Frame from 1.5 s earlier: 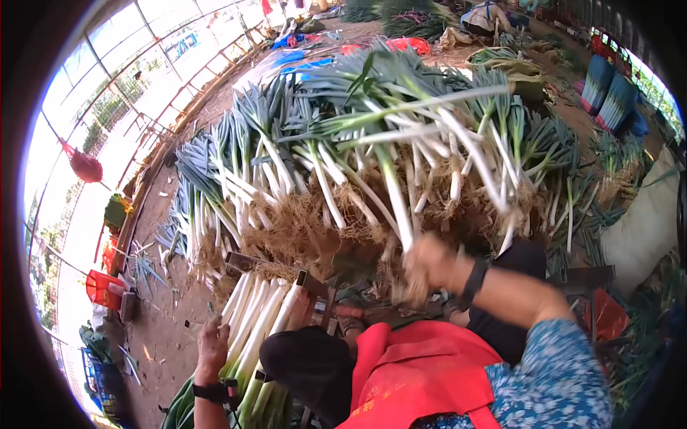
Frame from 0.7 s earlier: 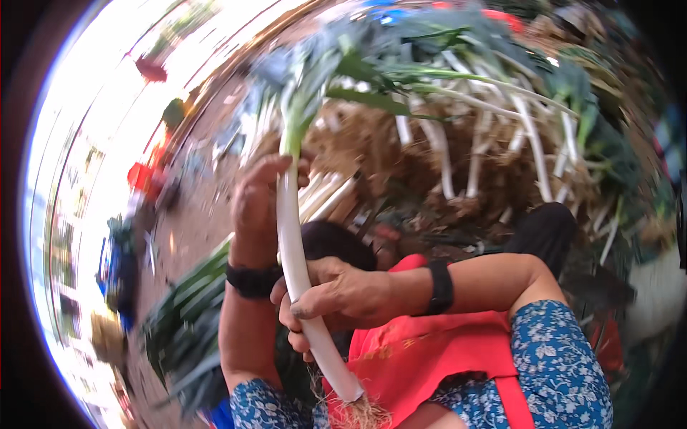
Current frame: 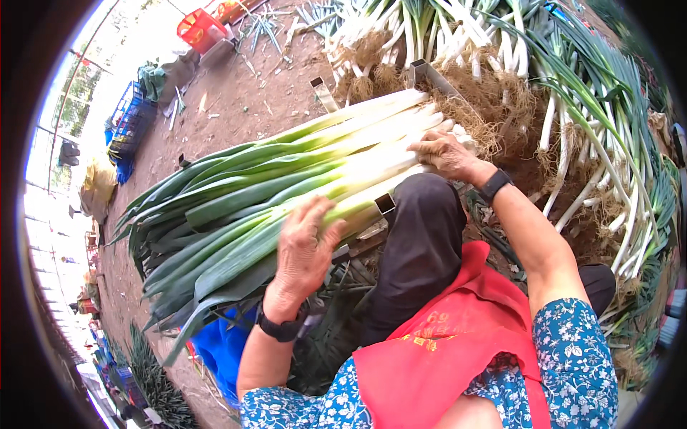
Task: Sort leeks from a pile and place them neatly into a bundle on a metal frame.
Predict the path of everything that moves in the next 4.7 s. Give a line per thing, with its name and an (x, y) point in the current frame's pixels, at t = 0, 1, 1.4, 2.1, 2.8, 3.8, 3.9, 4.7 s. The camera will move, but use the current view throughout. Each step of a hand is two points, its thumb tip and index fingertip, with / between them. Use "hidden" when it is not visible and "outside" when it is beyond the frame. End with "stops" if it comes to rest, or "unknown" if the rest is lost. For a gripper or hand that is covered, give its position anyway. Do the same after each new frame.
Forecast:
long thin leek: (585, 127) (585, 127) (616, 146) (657, 183) (665, 193) stops
left hand: (331, 215)/(328, 200) (544, 219)/(547, 207) (556, 241)/(562, 232) (542, 243)/(547, 239) (542, 244)/(547, 237) (540, 238)/(546, 233) (541, 240)/(547, 234) (560, 237)/(564, 228)
right hand: (423, 158)/(411, 149) (606, 175)/(622, 147) (625, 181)/(642, 164) (639, 185)/(645, 181) (612, 163)/(612, 172) (626, 184)/(627, 173) (624, 177)/(623, 168) (621, 157)/(620, 161)

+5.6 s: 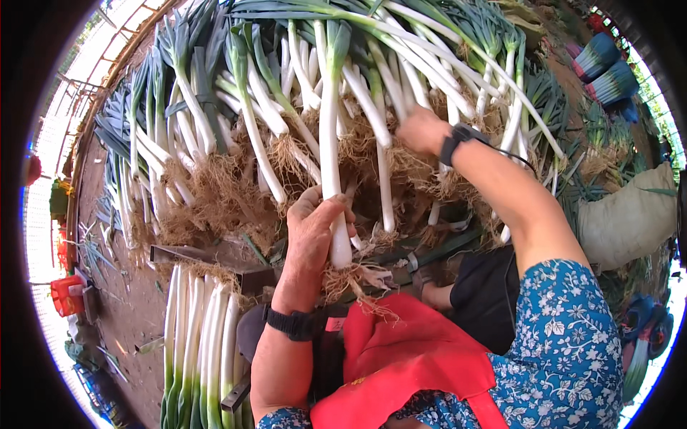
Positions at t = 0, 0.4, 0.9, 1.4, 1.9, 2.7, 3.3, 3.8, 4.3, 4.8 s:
bunch of thick leeks: (331, 102) (332, 90) (328, 103) (358, 106) (362, 98) (356, 105) (418, 192) (487, 258) (491, 310) (576, 363)
left hand: (341, 193)/(342, 193) (345, 195)/(342, 192) (347, 211)/(344, 205) (395, 217)/(390, 205) (400, 222)/(390, 207) (401, 220)/(400, 219) (428, 327)/(441, 319) (528, 366)/(517, 354) (498, 303)/(497, 291) (574, 385)/(581, 351)
right hand: (413, 141)/(415, 141) (401, 145)/(410, 143) (392, 206)/(393, 201) (409, 207)/(400, 202) (404, 125)/(408, 119) (441, 126)/(437, 120) (447, 308)/(439, 306) (500, 324)/(482, 297) (526, 406)/(523, 366) outside/(579, 391)

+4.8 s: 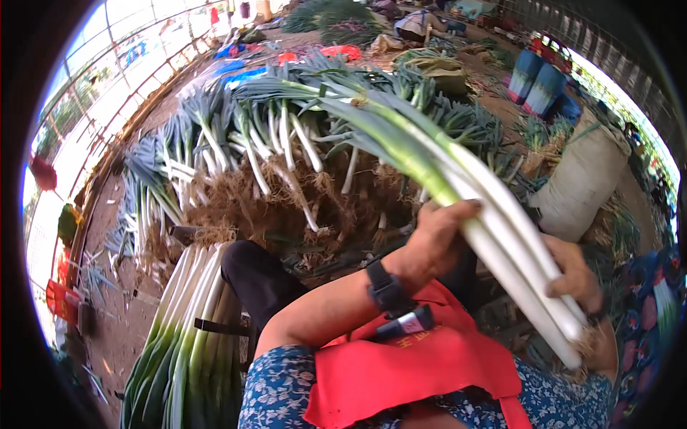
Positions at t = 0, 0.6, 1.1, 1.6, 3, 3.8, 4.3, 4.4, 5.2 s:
bunch of thick leeks: (451, 180) (425, 222) (505, 172) (225, 113) (136, 303) (133, 287) (146, 313) (144, 308) (135, 324)
slender leek: hidden (462, 173) (358, 183) stops
left hand: (479, 208)/(478, 197) (453, 239)/(451, 230) (508, 232)/(521, 199) (157, 262)/(141, 229) (165, 331)/(161, 331) (159, 311)/(160, 315) (172, 332)/(162, 314) (170, 330)/(161, 312) (187, 333)/(166, 317)
right hand: (544, 294)/(521, 241) (528, 254)/(520, 234) (585, 301)/(558, 214) (289, 213)/(240, 123) (195, 287)/(183, 281) (187, 268)/(187, 270) (219, 296)/(208, 298) (217, 292)/(211, 293) (199, 303)/(172, 288)

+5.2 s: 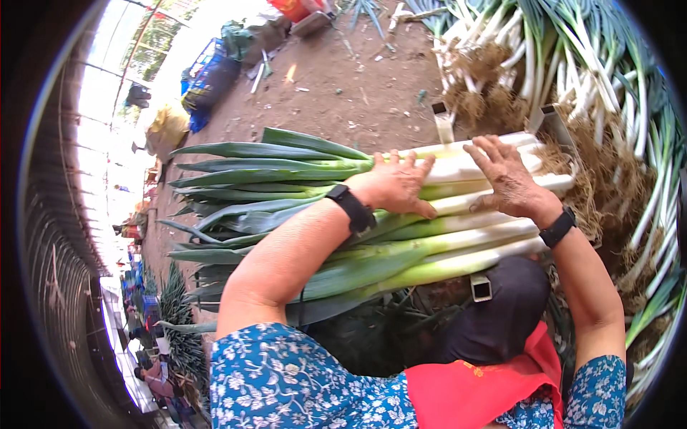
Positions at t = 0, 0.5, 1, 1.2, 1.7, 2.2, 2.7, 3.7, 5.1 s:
bunch of thick leeks: (397, 182) (569, 289) (569, 289) (569, 289) (569, 289) (569, 289) (569, 289) (569, 289) hidden
slender leek: (633, 325) (633, 325) (633, 325) (633, 325) (620, 351) (599, 413) hidden hidden hidden
thick leek: hidden hidden hidden hidden (677, 229) (677, 229) (677, 229) hidden (403, 209)
left hand: (432, 213)/(426, 158) (319, 160)/(312, 163) (288, 182)/(285, 170) (319, 166)/(314, 143) (553, 350)/(571, 329) (562, 387)/(573, 374) (588, 370)/(591, 357) (650, 331)/(641, 331) (353, 215)/(356, 189)
right hand: (478, 202)/(472, 149) (469, 214)/(462, 161) (459, 205)/(459, 158) (460, 205)/(460, 155) (620, 337)/(628, 336) outside/(594, 421) unknown

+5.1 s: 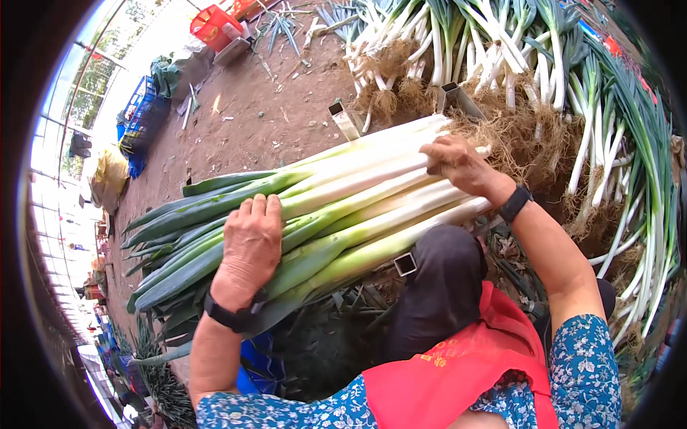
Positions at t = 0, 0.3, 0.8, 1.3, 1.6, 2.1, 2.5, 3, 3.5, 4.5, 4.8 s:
thick leek: (306, 201) (310, 178) (359, 173) (359, 173) (359, 173) (359, 173) hidden hidden hidden hidden hidden
thick leek: (436, 27) (436, 27) (436, 27) (436, 27) (436, 27) (584, 125) (438, 121) (269, 160) (278, 156) (289, 161) (315, 154)
left hand: (274, 220)/(273, 196) (297, 167)/(294, 154) (302, 172)/(294, 170) (312, 164)/(296, 158) (351, 152)/(346, 137) (569, 217)/(562, 207) (490, 75)/(501, 88) (236, 182)/(255, 164) (292, 197)/(279, 176) (266, 163)/(269, 161) (239, 178)/(240, 169)
right hand: (433, 164)/(423, 151) (421, 139)/(421, 133) (413, 133)/(410, 132) (586, 154)/(592, 138) (599, 149)/(596, 146) (592, 173)/(582, 168) (437, 354)/(421, 314) (412, 157)/(410, 129) (378, 133)/(373, 121) (396, 136)/(405, 137) (369, 141)/(375, 136)

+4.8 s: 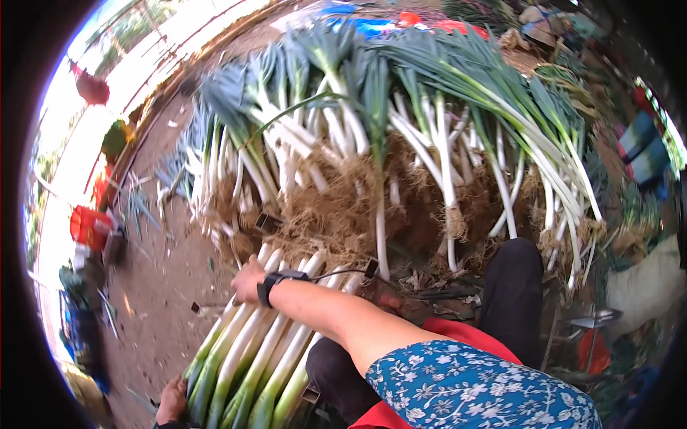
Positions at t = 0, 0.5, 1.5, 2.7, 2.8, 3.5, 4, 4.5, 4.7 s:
pair of slender leeks: (424, 134) (424, 134) (430, 149) (598, 235) (628, 220) (549, 141) stops
thin leek: (379, 182) (379, 182) (379, 182) (379, 182) (379, 182) (379, 182) (489, 170) hidden hidden
left hand: (181, 383)/(178, 374) (417, 319)/(422, 294) (459, 303)/(460, 286) (613, 239)/(589, 212) (641, 248)/(615, 200) (474, 251)/(472, 244) (471, 259)/(467, 249) (484, 291)/(483, 276) (468, 284)/(467, 268)
right hand: (239, 304)/(243, 294) (396, 196)/(392, 176) (449, 190)/(457, 171) (575, 360)/(581, 331) (583, 352)/(590, 324) (411, 248)/(414, 223) (493, 207)/(489, 211) (464, 142)/(461, 132) (370, 145)/(372, 143)

